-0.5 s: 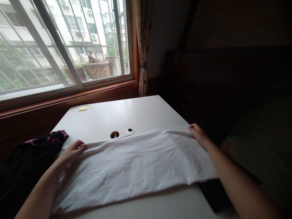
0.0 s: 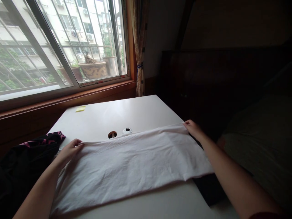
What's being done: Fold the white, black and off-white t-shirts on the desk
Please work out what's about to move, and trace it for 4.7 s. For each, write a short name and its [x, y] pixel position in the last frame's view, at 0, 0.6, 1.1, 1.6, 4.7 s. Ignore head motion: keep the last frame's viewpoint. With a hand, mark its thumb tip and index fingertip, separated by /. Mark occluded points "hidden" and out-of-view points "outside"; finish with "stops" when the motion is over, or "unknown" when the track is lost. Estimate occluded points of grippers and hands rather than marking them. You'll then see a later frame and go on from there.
white t-shirt: [135, 164] [135, 164] [135, 161] [136, 161] [140, 176]
left hand: [86, 143]/[83, 145] [83, 141]/[81, 143] [85, 140]/[84, 141] [88, 140]/[88, 135] [79, 171]/[81, 166]
right hand: [184, 124]/[184, 125] [182, 123]/[182, 124] [182, 121]/[182, 122] [180, 124]/[180, 121] [176, 129]/[175, 123]

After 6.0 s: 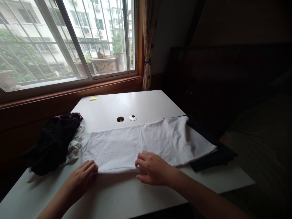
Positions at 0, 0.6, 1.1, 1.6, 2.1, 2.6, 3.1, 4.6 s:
white t-shirt: [142, 144] [140, 137] [141, 145] [139, 146] [140, 148] [142, 148] stops
left hand: [95, 171]/[95, 176] [89, 164]/[89, 168] [84, 173]/[88, 177] [83, 174]/[84, 176] [97, 143]/[98, 141] [106, 132]/[104, 133] [103, 131]/[102, 133] [116, 135]/[117, 128]
right hand: [138, 178]/[138, 169] [136, 152]/[134, 156] [155, 165]/[151, 168] [190, 160]/[184, 163] [192, 130]/[191, 131] [184, 117]/[184, 118] [183, 117]/[183, 117] [175, 142]/[170, 134]

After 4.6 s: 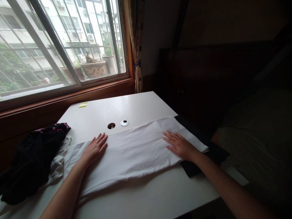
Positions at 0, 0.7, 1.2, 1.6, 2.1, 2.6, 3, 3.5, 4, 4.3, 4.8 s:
white t-shirt: [134, 153] [134, 152] [116, 158] [104, 169] [111, 164] [126, 161] [127, 161] [126, 162] [119, 162] [115, 168] [118, 170]
left hand: [106, 144]/[108, 136] [88, 158]/[91, 148] [85, 162]/[90, 152] [84, 163]/[89, 154] [86, 165]/[91, 156] [102, 157]/[106, 152] [114, 141]/[112, 142] [112, 139]/[110, 140] [94, 136]/[92, 133] [83, 149]/[83, 146] [102, 156]/[108, 147]
right hand: [168, 146]/[162, 138] [193, 140]/[197, 142] [150, 124]/[151, 124] [103, 168]/[103, 164] [145, 146]/[140, 135] [138, 173]/[132, 161] [142, 191]/[135, 175] [144, 178]/[141, 178] [130, 202]/[125, 200] outside [123, 173]/[118, 167]

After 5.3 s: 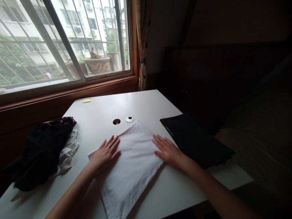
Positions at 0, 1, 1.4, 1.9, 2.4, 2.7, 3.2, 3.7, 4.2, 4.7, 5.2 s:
white t-shirt: [130, 164] [130, 164] [130, 164] [130, 164] [128, 161] [129, 161] [127, 161] [124, 161] [125, 154] [125, 159] [124, 164]
left hand: [119, 152]/[120, 140] [114, 154]/[114, 142] [104, 151]/[103, 140] [99, 151]/[99, 142] [101, 150]/[96, 153] [101, 150]/[97, 151] [98, 147]/[96, 145] [91, 145]/[90, 142] [93, 148]/[92, 145] [90, 172]/[90, 167] [95, 153]/[97, 148]
right hand: [154, 152]/[150, 140] [131, 133]/[129, 125] [143, 126]/[142, 121] [145, 124]/[143, 123] [145, 125]/[143, 123] [145, 125]/[143, 124] [144, 128]/[143, 124] [144, 133]/[142, 126] [147, 132]/[144, 122] [131, 138]/[130, 130] [124, 152]/[120, 140]

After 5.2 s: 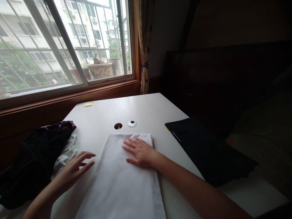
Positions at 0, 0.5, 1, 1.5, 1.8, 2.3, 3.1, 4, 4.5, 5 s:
white t-shirt: [126, 175] [127, 180] [127, 178] [127, 178] [128, 178] [128, 179] [128, 179] [127, 181] [131, 180] [131, 180]
left hand: [93, 162]/[96, 156] [109, 163]/[111, 149] unknown
right hand: [126, 161]/[122, 147] [128, 153]/[125, 140] [141, 136]/[137, 134] [144, 137]/[141, 136] [145, 136]/[143, 137] [145, 136]/[140, 136] [143, 136]/[141, 137] [140, 140]/[138, 132] [140, 135]/[140, 128] [141, 136]/[139, 128]

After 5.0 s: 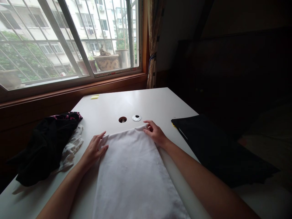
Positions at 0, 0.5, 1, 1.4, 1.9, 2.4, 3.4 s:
left hand: [107, 145]/[106, 132] [104, 141]/[102, 132] [115, 147]/[116, 136] [105, 143]/[103, 134] [103, 142]/[103, 136] [106, 145]/[103, 135] [107, 141]/[100, 130]
right hand: [145, 130]/[144, 123] [146, 130]/[145, 121] [138, 137]/[133, 131] [139, 136]/[137, 128] [141, 134]/[139, 127] [146, 130]/[145, 124] [146, 131]/[146, 120]

